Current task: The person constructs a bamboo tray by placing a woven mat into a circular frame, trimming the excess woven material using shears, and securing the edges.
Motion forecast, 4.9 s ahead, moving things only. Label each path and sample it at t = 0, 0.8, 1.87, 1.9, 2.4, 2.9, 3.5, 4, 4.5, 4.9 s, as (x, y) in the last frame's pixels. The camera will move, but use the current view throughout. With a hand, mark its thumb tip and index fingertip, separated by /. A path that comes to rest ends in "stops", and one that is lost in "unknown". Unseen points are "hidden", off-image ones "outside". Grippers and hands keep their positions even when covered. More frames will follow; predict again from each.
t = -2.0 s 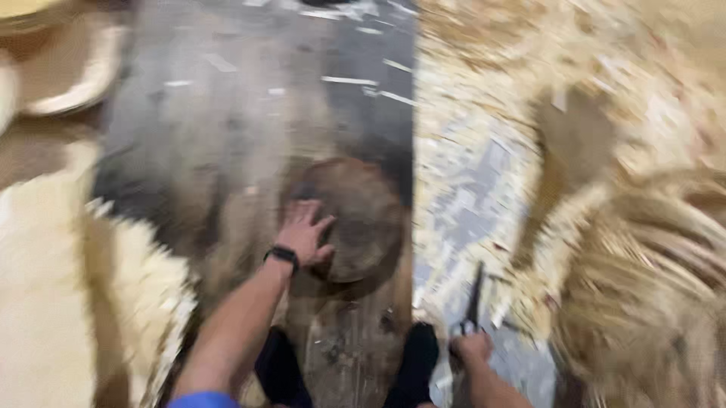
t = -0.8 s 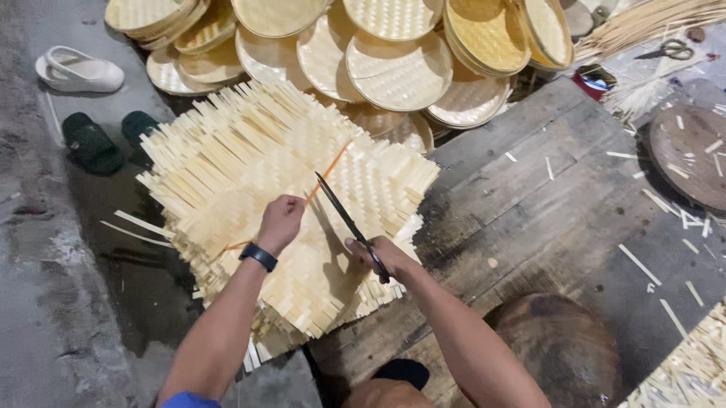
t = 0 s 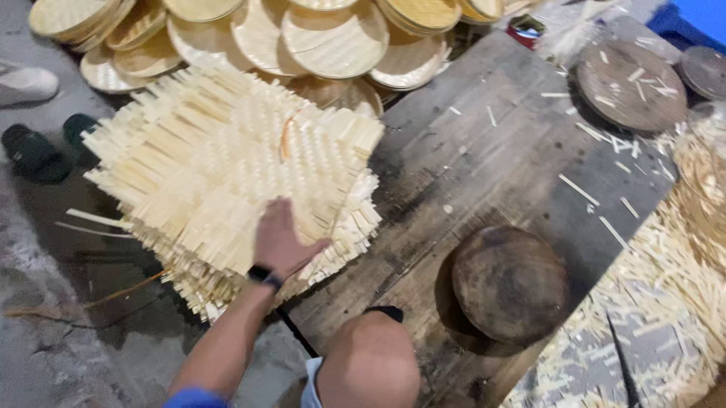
woven bamboo mat: (255, 181) (334, 162) (586, 273) (575, 276) (549, 255) (555, 249) (546, 251) (535, 252) (548, 274) (548, 274)
left hand: (314, 239)/(274, 203) (300, 188)/(298, 184) (493, 280)/(492, 276) (487, 286)/(486, 282) (462, 221)/(441, 198) (458, 220)/(446, 211) (472, 224)/(460, 202) (455, 292)/(493, 281) (460, 301)/(499, 286) (458, 304)/(496, 284)

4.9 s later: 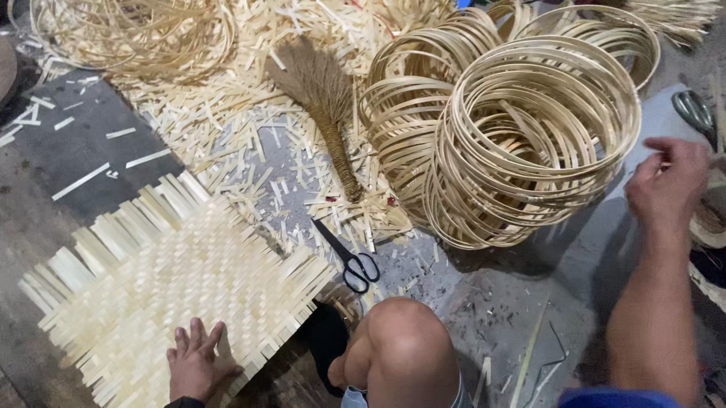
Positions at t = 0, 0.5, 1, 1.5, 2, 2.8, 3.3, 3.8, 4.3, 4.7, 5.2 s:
bamboo hoop: (590, 51) (595, 64) (346, 123) (205, 391) outside (259, 381) (198, 327) (213, 331) (221, 338) (199, 320) (193, 306)
left hand: (240, 370)/(218, 324) (241, 375)/(221, 331) (243, 279)/(227, 252) (135, 393)/(155, 364) outside outside outside/(74, 403) outside outside outside outside
right hand: (647, 167)/(642, 155) (654, 100)/(659, 98) (407, 160)/(408, 141) (154, 397)/(117, 356) outside/(212, 394) (182, 350)/(184, 317) (245, 228)/(232, 245) (245, 224)/(269, 240) (250, 227)/(271, 239) (258, 219)/(277, 242) (270, 224)/(280, 251)

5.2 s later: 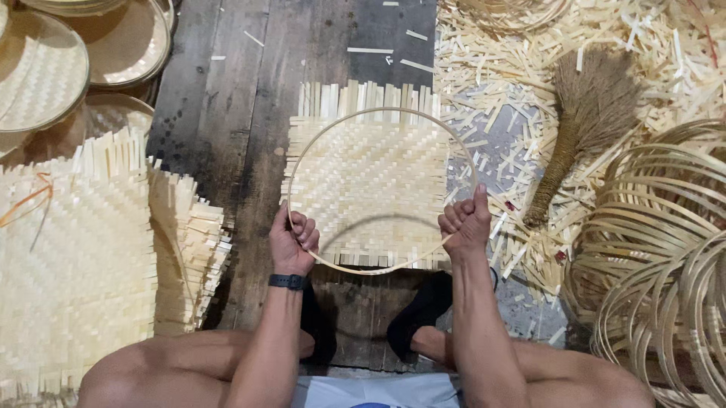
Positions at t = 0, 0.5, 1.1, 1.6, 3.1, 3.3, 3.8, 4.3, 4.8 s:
woven bamboo mat: (366, 181) (366, 181) (366, 181) (366, 181) (372, 170) (375, 175) (377, 194) (375, 205) (378, 210)
bamboo hoop: (382, 190) (363, 183) (360, 182) (364, 185) (369, 183) (372, 188) (376, 199) (375, 208) (377, 213)
left hand: (282, 202)/(292, 222) (298, 182)/(293, 173) (300, 182)/(296, 175) (302, 186)/(298, 179) (374, 118)/(374, 117) (376, 122)/(376, 120) (386, 126)/(375, 137) (386, 136)/(372, 147) (385, 140)/(370, 148)
right hand: (487, 184)/(471, 211) (431, 180)/(434, 173) (420, 183)/(424, 179) (425, 188)/(429, 185) (340, 242)/(344, 204) (347, 223)/(352, 195) (400, 131)/(398, 135) (426, 152)/(422, 170) (427, 158)/(423, 180)

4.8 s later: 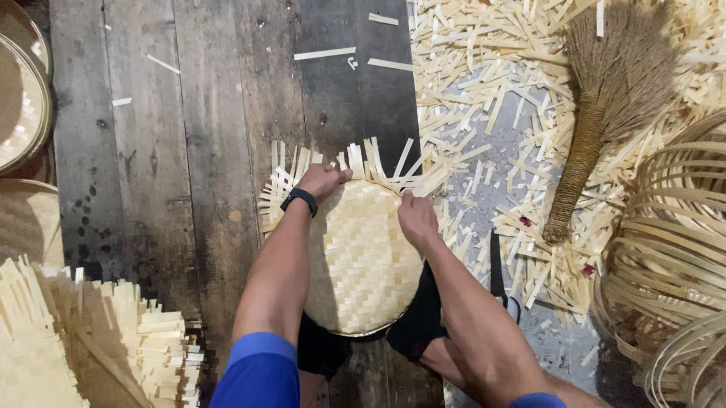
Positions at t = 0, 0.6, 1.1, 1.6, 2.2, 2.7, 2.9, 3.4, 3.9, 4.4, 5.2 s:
woven bamboo mat: (363, 255) (357, 260) (351, 261) (346, 243) (352, 242) (375, 319) (380, 321) (385, 330) (391, 325) (397, 324) (394, 316)
bamboo hoop: (363, 258) (360, 259) (354, 262) (346, 245) (352, 243) (360, 245) (367, 249) (368, 255) (368, 253) (367, 248) (361, 242)
left hand: (349, 173)/(334, 185) (284, 216)/(276, 208) (274, 222)/(283, 229) (243, 272)/(242, 269) (263, 239)/(274, 231) (259, 249)/(274, 244) (298, 242)/(275, 236) (370, 244)/(350, 212) (371, 243)/(348, 215) (367, 238)/(340, 217) (365, 237)/(336, 213)
right hand: (406, 189)/(408, 209) (296, 190)/(327, 194) (326, 193)/(335, 186) (531, 266)/(535, 264) (418, 217)/(423, 235) (449, 226)/(429, 225) (434, 239)/(439, 230) (420, 288)/(454, 246) (446, 280)/(456, 285) (480, 276)/(485, 281) (552, 271)/(554, 259)

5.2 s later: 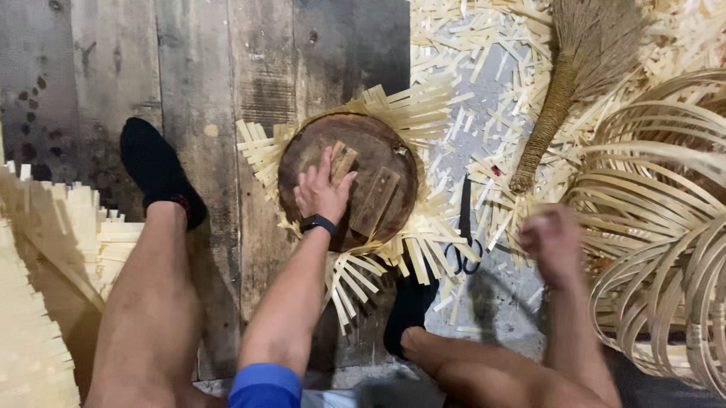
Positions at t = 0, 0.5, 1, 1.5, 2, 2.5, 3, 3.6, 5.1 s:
round wooden mold: (348, 179) (347, 175) (350, 173) (345, 178) (345, 178) (345, 178) (345, 178) (345, 178) (357, 164)
woven bamboo mat: (374, 252) (371, 247) (379, 244) (368, 260) (368, 260) (368, 260) (368, 260) (368, 260) (342, 239)
bamboo hoop: (348, 179) (347, 175) (350, 173) (345, 178) (345, 178) (345, 178) (345, 178) (345, 178) (357, 164)
bunch of long bamboo strips: hidden (347, 173) (354, 169) (362, 164) (415, 139) (431, 128) (419, 129) (286, 146) outside
long bamboo strip: hidden hidden hidden hidden hidden (188, 205) (155, 182) (171, 154) outside
left hand: (353, 177)/(326, 147) (350, 175)/(324, 143) (349, 175)/(321, 139) (304, 227)/(262, 216) (254, 252)/(252, 246) (281, 264)/(276, 268) (258, 256)/(262, 261) (248, 252)/(256, 263) (357, 173)/(329, 132)
right hand: (532, 222)/(534, 213) (486, 218)/(483, 216) (442, 222)/(439, 212) (420, 232)/(427, 227) (432, 222)/(433, 220) (438, 217)/(423, 223) (429, 225)/(418, 232) (351, 217)/(352, 187) (499, 386)/(507, 381)

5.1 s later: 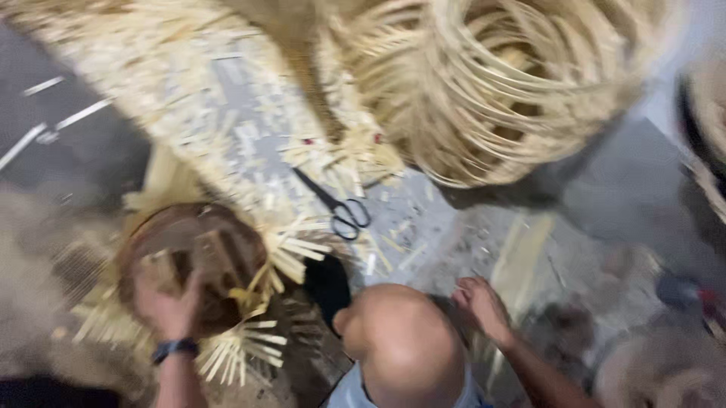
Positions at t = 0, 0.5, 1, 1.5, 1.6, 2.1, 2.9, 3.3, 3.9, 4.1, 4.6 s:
round wooden mold: (193, 269) (186, 295) (183, 296) (183, 298) (183, 296) (191, 293) (191, 296) (195, 297) (198, 292) stops
black shears: (335, 205) (337, 225) (303, 224) (264, 221) (271, 222) (257, 219) (251, 219) (233, 223) (255, 220) (265, 219) (262, 221)
woven bamboo mat: (244, 323) (264, 312) (261, 312) (245, 337) (247, 335) (243, 342) (189, 378) (173, 381) (140, 365) (133, 356) (121, 332)
bamboo hoop: (193, 269) (186, 295) (183, 296) (183, 298) (183, 296) (191, 293) (191, 296) (195, 297) (198, 292) stops
left hand: (200, 273)/(153, 270) (238, 287)/(188, 275) (235, 289)/(186, 270) (233, 304)/(191, 273) (233, 309)/(196, 273) (226, 316)/(212, 272) (211, 328)/(217, 288) (209, 330)/(220, 296) (224, 257)/(163, 297) (233, 260)/(166, 288) (246, 269)/(175, 276)
right hand: (457, 289)/(461, 278) (348, 244)/(351, 226) (304, 237)/(314, 226) (272, 226)/(286, 216) (276, 228)/(288, 216) (260, 225)/(273, 210) (264, 223)/(275, 209) (243, 225)/(256, 208) (269, 220)/(284, 210) (273, 218)/(282, 206) (268, 223)/(278, 207)

